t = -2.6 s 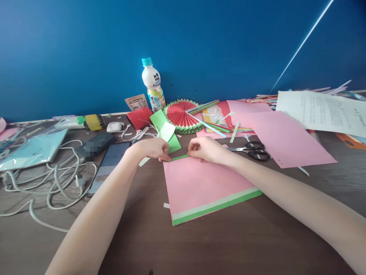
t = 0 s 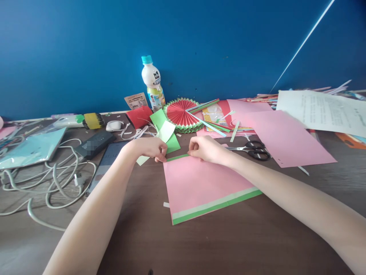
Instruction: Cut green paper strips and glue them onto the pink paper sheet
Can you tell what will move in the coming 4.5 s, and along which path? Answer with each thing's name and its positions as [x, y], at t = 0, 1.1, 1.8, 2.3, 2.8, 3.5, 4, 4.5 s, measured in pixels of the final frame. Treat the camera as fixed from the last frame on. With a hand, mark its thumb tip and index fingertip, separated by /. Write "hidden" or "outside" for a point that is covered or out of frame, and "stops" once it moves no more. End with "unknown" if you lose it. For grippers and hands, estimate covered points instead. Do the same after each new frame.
green paper sheet: [164, 128] [164, 128] [164, 128] [160, 121] [160, 120] [171, 121] [172, 119] [198, 128]
black-handled scissors: [250, 150] [250, 150] [250, 150] [250, 150] [250, 150] [251, 149] [246, 143] [215, 124]
left hand: [165, 162]/[159, 162] [164, 162]/[158, 160] [179, 143]/[171, 143] [177, 143]/[173, 145] [172, 141]/[167, 141] [165, 127]/[160, 127] [166, 121]/[158, 113] [202, 131]/[205, 136]
right hand: [191, 154]/[192, 154] [183, 156]/[196, 154] [198, 154]/[209, 150] [197, 153]/[208, 152] [228, 141]/[226, 140] [238, 152]/[231, 149] [231, 142]/[225, 137] [210, 113]/[208, 111]

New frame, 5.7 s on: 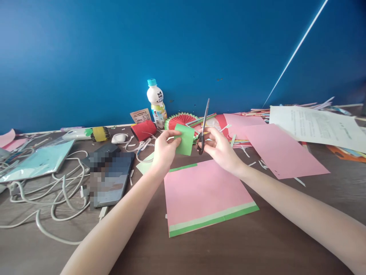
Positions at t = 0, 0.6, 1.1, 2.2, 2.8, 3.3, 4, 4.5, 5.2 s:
green paper sheet: [184, 140] [173, 123] [180, 130] [180, 131] [180, 133] [177, 126] [178, 122] [180, 125] [181, 128]
black-handled scissors: [202, 134] [189, 152] [197, 151] [198, 152] [197, 152] [198, 154] [200, 151] stops
left hand: [181, 139]/[182, 134] [172, 131]/[163, 111] [178, 135]/[171, 117] [179, 135]/[172, 118] [178, 132]/[176, 120] [180, 135]/[179, 118] [183, 138]/[181, 118] stops
right hand: [201, 146]/[198, 134] [186, 164]/[188, 163] [188, 162]/[190, 159] [189, 163]/[193, 162] stops

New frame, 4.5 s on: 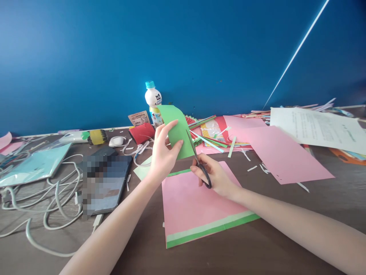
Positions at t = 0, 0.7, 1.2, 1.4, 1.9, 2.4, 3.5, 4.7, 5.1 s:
green paper sheet: [178, 129] [179, 132] [184, 138] [184, 138] [183, 141] [185, 139] [187, 141] [191, 145] [195, 147]
black-handled scissors: [198, 162] [198, 162] [200, 162] [200, 162] [200, 164] [203, 165] [204, 163] [205, 162] [208, 162]
left hand: [181, 142]/[180, 122] [182, 142]/[179, 123] [185, 146]/[184, 126] [186, 146]/[184, 126] [182, 140]/[182, 127] [187, 146]/[185, 129] [190, 149]/[187, 129] [194, 152]/[192, 133] [198, 155]/[196, 135]
right hand: [189, 168]/[195, 169] [189, 168]/[194, 168] [190, 168]/[195, 168] [190, 167]/[196, 168] [191, 170]/[196, 169] [197, 170]/[198, 168] [194, 169]/[198, 167] [200, 170]/[200, 165] [201, 167]/[202, 163]

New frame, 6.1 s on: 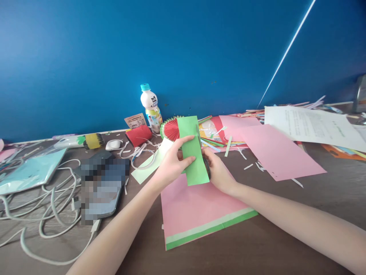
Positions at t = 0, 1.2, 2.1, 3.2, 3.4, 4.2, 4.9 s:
green paper sheet: [193, 150] [193, 157] [196, 163] [163, 137] [163, 145] stops
black-handled scissors: [204, 160] [202, 158] [205, 159] [199, 155] [197, 160] [200, 152] [205, 148]
left hand: [195, 158]/[193, 138] [190, 154]/[189, 135] [193, 158]/[193, 141] [173, 148]/[178, 140] [190, 154]/[194, 142] [200, 162]/[200, 168] [203, 161]/[198, 157]
right hand: [198, 163]/[198, 161] [197, 165]/[196, 163] [198, 161]/[200, 160] [192, 157]/[197, 161] [188, 166]/[194, 167] [194, 159]/[198, 162] [201, 146]/[198, 155]

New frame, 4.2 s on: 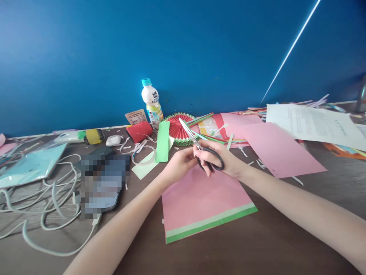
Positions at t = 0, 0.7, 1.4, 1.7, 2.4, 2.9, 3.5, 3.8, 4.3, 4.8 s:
black-handled scissors: [201, 147] [207, 144] [207, 149] [222, 146] [222, 150] [222, 150] [223, 152] [222, 152] [225, 144] [227, 155]
long thin green paper strip: hidden [207, 172] [198, 161] [187, 154] [192, 150] [192, 150] [193, 150] [193, 150] [183, 145] [195, 142]
left hand: [201, 158]/[200, 164] [204, 157]/[199, 154] [201, 155]/[196, 154] [191, 150]/[190, 141] [193, 156]/[195, 139] [193, 157]/[196, 140] [194, 156]/[196, 140] [194, 157]/[196, 139] [182, 155]/[188, 137] [182, 161]/[196, 148]
right hand: [195, 155]/[199, 158] [202, 142]/[199, 151] [205, 149]/[203, 158] [220, 149]/[220, 156] [218, 159]/[222, 160] [217, 159]/[222, 160] [216, 161]/[221, 161] [215, 161]/[221, 161] [220, 157]/[222, 148] [211, 143]/[207, 135]

